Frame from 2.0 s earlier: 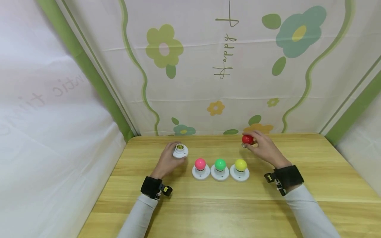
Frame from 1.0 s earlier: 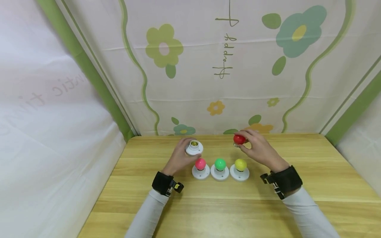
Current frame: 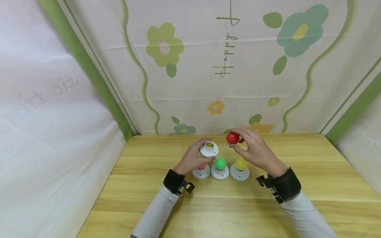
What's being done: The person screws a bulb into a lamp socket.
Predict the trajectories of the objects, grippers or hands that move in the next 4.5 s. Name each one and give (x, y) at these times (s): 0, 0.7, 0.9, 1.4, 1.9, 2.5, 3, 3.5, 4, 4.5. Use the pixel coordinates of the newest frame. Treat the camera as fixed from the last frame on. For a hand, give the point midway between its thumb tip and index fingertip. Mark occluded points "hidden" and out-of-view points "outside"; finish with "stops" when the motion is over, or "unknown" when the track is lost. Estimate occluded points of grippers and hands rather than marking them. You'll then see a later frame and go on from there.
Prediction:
red light bulb: (233, 138) (229, 139) (227, 140) (226, 142) stops
white lamp socket: (209, 149) (220, 154) stops
left hand: (214, 150) (227, 154) (230, 154) stops
right hand: (231, 140) (228, 141) (227, 143) (226, 144) stops

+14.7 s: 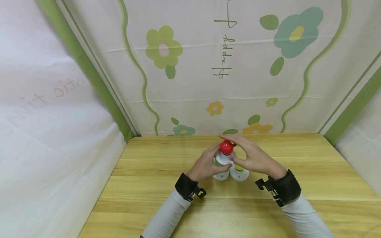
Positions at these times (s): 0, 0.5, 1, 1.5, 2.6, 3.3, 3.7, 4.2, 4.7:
left hand: (232, 157) (232, 158) (234, 158) (234, 159) (233, 156) (232, 155) (227, 149) stops

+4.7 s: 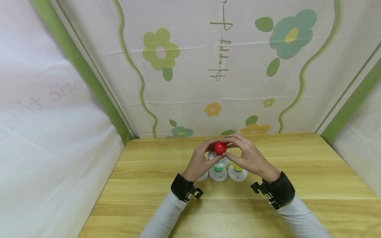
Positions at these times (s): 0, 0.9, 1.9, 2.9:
red light bulb: (220, 148) (206, 149) (187, 149) (178, 156)
white lamp socket: (218, 159) (206, 158) (188, 159) (182, 164)
left hand: (222, 150) (208, 151) (188, 152) (181, 158)
right hand: (223, 150) (228, 153) (237, 156) (243, 157)

